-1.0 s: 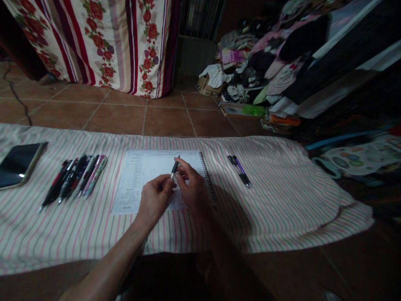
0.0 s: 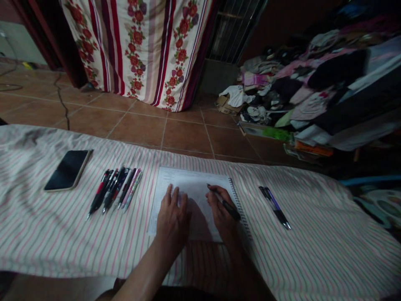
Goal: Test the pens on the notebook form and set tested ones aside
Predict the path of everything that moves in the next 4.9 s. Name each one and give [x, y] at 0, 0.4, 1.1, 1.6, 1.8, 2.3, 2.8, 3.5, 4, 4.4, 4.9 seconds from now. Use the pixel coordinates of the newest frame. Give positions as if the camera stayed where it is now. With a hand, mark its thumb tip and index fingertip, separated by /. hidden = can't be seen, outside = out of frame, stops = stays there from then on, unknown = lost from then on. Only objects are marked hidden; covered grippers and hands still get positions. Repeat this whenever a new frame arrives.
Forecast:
black and silver pen: [224, 202] [203, 198] [179, 176] [182, 176] [181, 176] [179, 176] [179, 176] [186, 175] [186, 175] [191, 170] [230, 183]
left hand: [185, 211]/[186, 195] [180, 214]/[183, 196] [176, 208]/[181, 192] [177, 207]/[182, 192] [177, 208]/[183, 194] [178, 206]/[182, 194] [178, 207]/[180, 192] [179, 206]/[182, 195] [178, 204]/[181, 198] [177, 204]/[180, 200] [174, 201]/[177, 203]
right hand: [211, 193]/[210, 189] [185, 186]/[186, 183] [165, 171]/[165, 173] [167, 172]/[168, 175] [167, 173]/[167, 175] [167, 172]/[166, 174] [166, 173]/[166, 175] [172, 166]/[174, 165] [176, 165]/[181, 160] [183, 163]/[191, 152] [215, 176]/[212, 174]

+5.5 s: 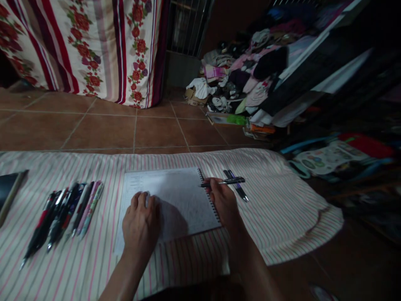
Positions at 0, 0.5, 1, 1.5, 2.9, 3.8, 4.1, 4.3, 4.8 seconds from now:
black and silver pen: [223, 182] [250, 180] [261, 178] [249, 181] [239, 177] [241, 186] stops
left hand: [154, 204]/[155, 201] [166, 204]/[163, 201] [170, 206]/[166, 203] [172, 209]/[167, 206] [169, 208]/[167, 207] [75, 202]/[77, 201] [65, 208]/[65, 203] [65, 209]/[62, 199] [117, 195]/[117, 188]
right hand: [212, 179]/[206, 183] [237, 180]/[238, 175] [256, 185]/[263, 181] [253, 190]/[252, 187] [239, 184]/[235, 180] [160, 204]/[156, 199] [159, 201]/[155, 198] [160, 201]/[156, 199] [166, 201]/[161, 198]

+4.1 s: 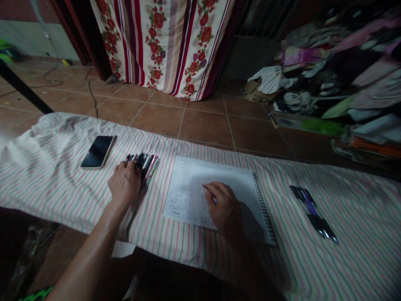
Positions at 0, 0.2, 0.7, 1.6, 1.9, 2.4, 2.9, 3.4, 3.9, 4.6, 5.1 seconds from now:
slim black pen: hidden hidden [170, 168] [208, 188] [207, 188] [214, 189] [216, 190] [216, 196] [214, 191] [209, 192] [209, 193]
left hand: [137, 168]/[135, 165] [136, 169]/[135, 161] [172, 171]/[171, 166] [204, 188]/[202, 186] [205, 189]/[206, 190] [224, 203]/[225, 200] [211, 198]/[212, 188] [215, 203]/[218, 193] [212, 198]/[211, 193] [205, 196]/[206, 193] [207, 198]/[207, 195]
right hand: [207, 189]/[202, 186] [207, 190]/[203, 187] [215, 192]/[208, 188] [227, 194]/[225, 190] [232, 190]/[226, 189] [233, 188]/[229, 189] [228, 189]/[222, 187] [229, 190]/[226, 195] [226, 189]/[220, 189] [219, 188]/[214, 187] [219, 188]/[216, 191]

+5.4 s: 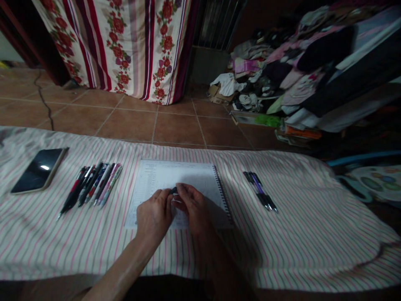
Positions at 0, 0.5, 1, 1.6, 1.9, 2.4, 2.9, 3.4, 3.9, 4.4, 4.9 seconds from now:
right hand: [179, 185]/[177, 187] [180, 186]/[180, 188] [180, 186]/[179, 188] [182, 186]/[183, 190] [182, 186]/[181, 189] [181, 185]/[180, 190] [183, 185]/[180, 184] [185, 185]/[181, 183] [187, 184]/[183, 183] [186, 185]/[185, 182] [193, 183]/[190, 181]

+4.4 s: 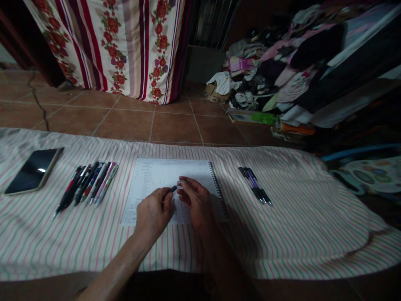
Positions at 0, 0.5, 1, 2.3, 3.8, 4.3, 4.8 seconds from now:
slim black pen: [169, 191] [170, 192] [169, 194] [162, 199] stops

